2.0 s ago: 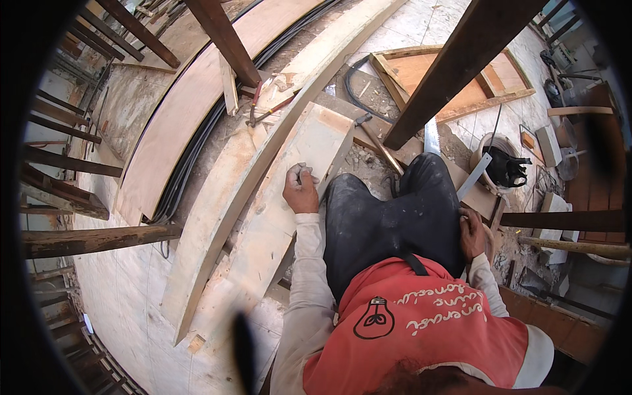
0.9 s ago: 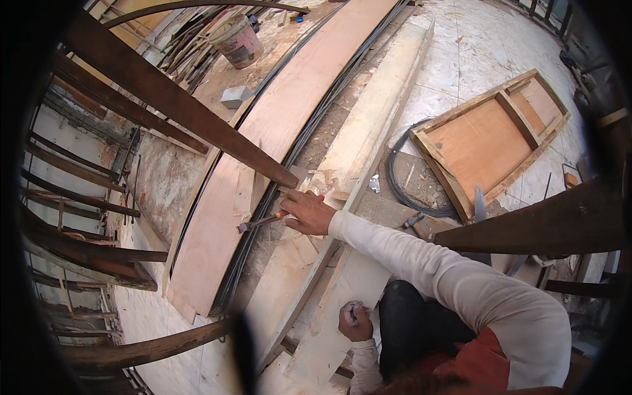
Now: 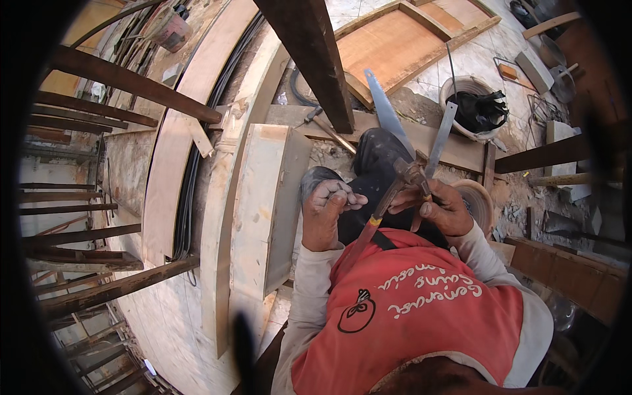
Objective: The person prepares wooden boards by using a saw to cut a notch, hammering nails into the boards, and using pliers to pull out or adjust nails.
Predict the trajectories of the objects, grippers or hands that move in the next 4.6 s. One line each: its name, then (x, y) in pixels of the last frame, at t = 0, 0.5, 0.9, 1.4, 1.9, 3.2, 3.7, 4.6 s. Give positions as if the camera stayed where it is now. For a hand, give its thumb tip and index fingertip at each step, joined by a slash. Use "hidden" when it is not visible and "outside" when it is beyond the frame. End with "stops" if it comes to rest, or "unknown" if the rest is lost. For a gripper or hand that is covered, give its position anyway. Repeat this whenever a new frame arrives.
red-handled pincer pliers: (399, 190) (439, 155) (437, 185) (404, 201) stops
left hand: (334, 188)/(342, 187) (368, 192)/(373, 189) (355, 189)/(359, 182) (359, 204)/(362, 187) (357, 206)/(365, 188) (361, 205)/(362, 192) (360, 207)/(366, 191) (358, 207)/(361, 197)
right hand: (422, 213)/(406, 181) (442, 166)/(426, 152) (419, 211)/(407, 188) (420, 216)/(411, 187) (425, 211)/(410, 183) (416, 215)/(403, 186) stops

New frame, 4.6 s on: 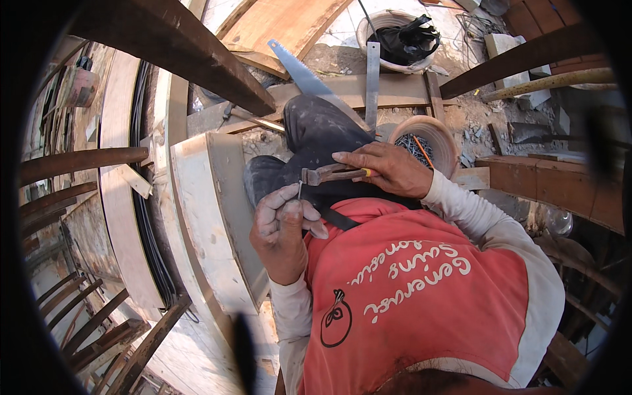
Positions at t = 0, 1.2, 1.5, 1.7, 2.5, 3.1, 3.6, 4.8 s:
red-handled pincer pliers: (343, 173) (343, 172) (338, 179) (338, 182) (341, 183) (377, 118) (397, 98) (393, 106)
wooden-handled ball-peen hammer: (254, 119) (254, 119) (254, 119) (254, 119) (254, 119) (254, 119) (254, 119) (237, 132)
small steel nail: (300, 190) (290, 189) (294, 191) (296, 191) (300, 191) (297, 176) (255, 205) (197, 157)
left hand: (293, 203)/(295, 188) (287, 198)/(285, 181) (287, 202)/(291, 186) (289, 203)/(292, 186) (293, 197)/(299, 192) (288, 182)/(292, 180) (252, 217)/(249, 205) (199, 157)/(196, 153)
right hand: (362, 180)/(339, 156) (353, 195)/(349, 177) (358, 187)/(340, 164) (362, 182)/(335, 161) (352, 194)/(355, 175) (370, 133)/(370, 126) (401, 113)/(401, 99) (262, 147)/(256, 135)

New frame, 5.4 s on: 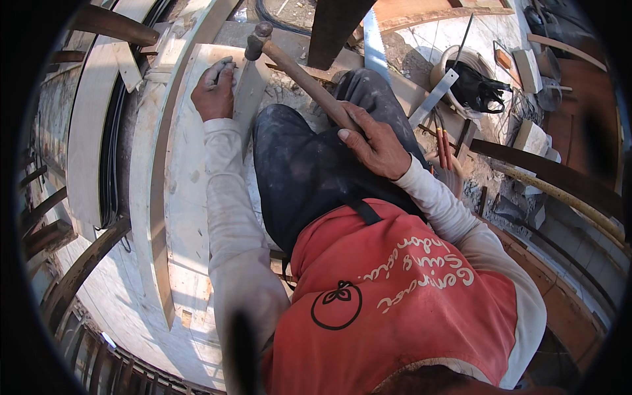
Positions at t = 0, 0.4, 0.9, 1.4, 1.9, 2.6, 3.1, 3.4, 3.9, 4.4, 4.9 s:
wooden-handled ball-peen hammer: (306, 83) (287, 78) (272, 72) (267, 55) (271, 56) (289, 71) (301, 36) (293, 40) (283, 30) (285, 42) (294, 48)
left hand: (229, 66)/(228, 59) (233, 67)/(230, 62) (236, 68)/(232, 64) (237, 68)/(233, 62) (238, 68)/(235, 62) (245, 79)/(207, 64) (245, 84)/(208, 68) (253, 100)/(212, 78) (256, 101)/(212, 73) (257, 87)/(212, 72) (258, 88)/(211, 70)
right hand: (345, 134)/(341, 106) (331, 126)/(328, 90) (322, 114)/(317, 78) (326, 108)/(323, 72) (325, 110)/(323, 74) (320, 115)/(316, 89) (329, 81)/(324, 85) (338, 88)/(332, 94) (336, 82)/(327, 90) (331, 84)/(328, 96) (340, 103)/(336, 104)

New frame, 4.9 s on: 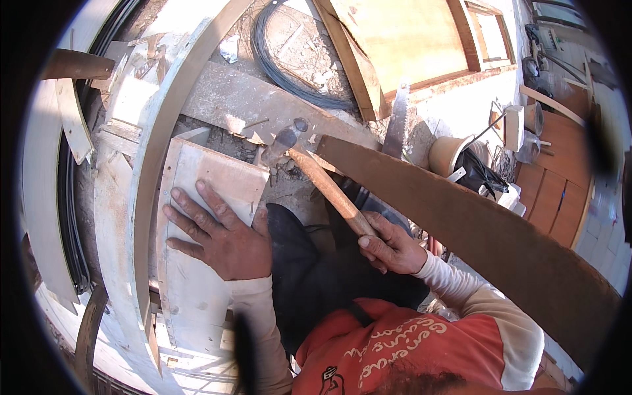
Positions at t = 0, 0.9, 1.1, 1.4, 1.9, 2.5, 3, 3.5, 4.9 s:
wooden-handled ball-peen hammer: (328, 188) (313, 224) (428, 231) (367, 211) (394, 213) (306, 227) (314, 201) (304, 193) (319, 214)
left hand: (260, 202)/(195, 182) (246, 178)/(192, 159) unknown
right hand: (364, 242)/(352, 227) (358, 267)/(361, 241) (375, 283)/(382, 260) (370, 277)/(374, 250) (369, 260)/(380, 234) (355, 260)/(363, 236) (353, 233)/(360, 209) (337, 221)/(349, 202) (397, 244)/(397, 243)

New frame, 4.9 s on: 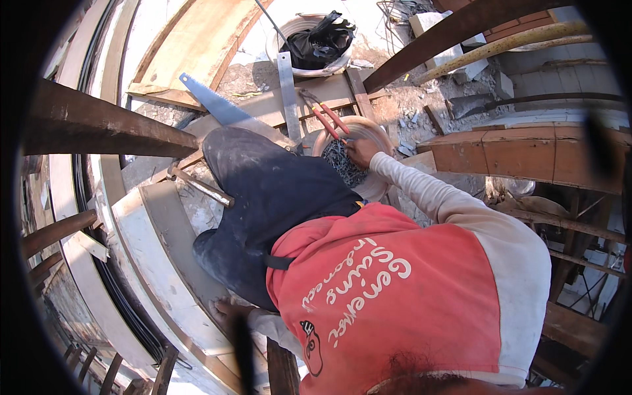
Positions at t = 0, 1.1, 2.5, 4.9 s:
wooden-handled ball-peen hammer: (200, 186) (200, 186) (201, 291) (232, 319)
small steel nail: hidden (234, 249) (229, 336) hidden
left hand: (216, 303)/(212, 301) (235, 262)/(236, 248) (234, 337)/(227, 334) (237, 341)/(233, 327)
right hand: (345, 155)/(350, 156) (231, 248)/(247, 242) (241, 283)/(222, 273) (250, 306)/(242, 292)

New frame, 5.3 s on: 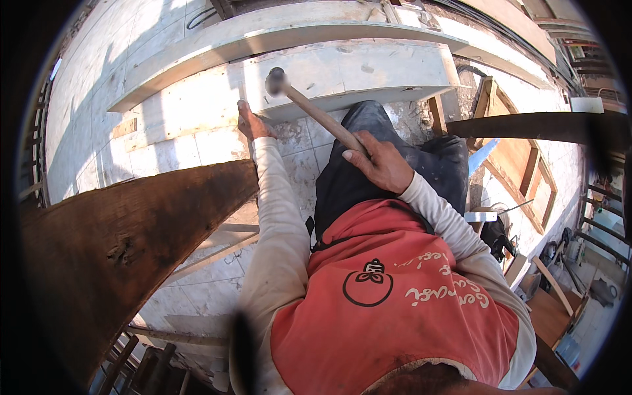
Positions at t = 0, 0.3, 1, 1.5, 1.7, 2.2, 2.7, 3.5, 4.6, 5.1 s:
wooden-handled ball-peen hammer: (321, 118) (321, 116) (311, 84) (303, 137) (319, 138) (302, 120) (308, 105) (321, 104) (397, 84) (424, 118)
left hand: (239, 103)/(249, 101) (246, 103)/(252, 99) (247, 106)/(254, 105) (238, 116)/(244, 112) (249, 108)/(255, 109) (250, 109)/(255, 112) (247, 109)/(254, 110) (248, 108)/(253, 108) (239, 103)/(244, 98) (232, 93)/(222, 99)
right hand: (348, 156)/(356, 145) (345, 154)/(352, 144) (341, 145)/(351, 129) (348, 157)/(341, 138) (356, 151)/(351, 138) (346, 162)/(342, 143) (340, 156)/(345, 144) (340, 144)/(350, 136) (402, 126)/(409, 112) (461, 228)/(454, 226)

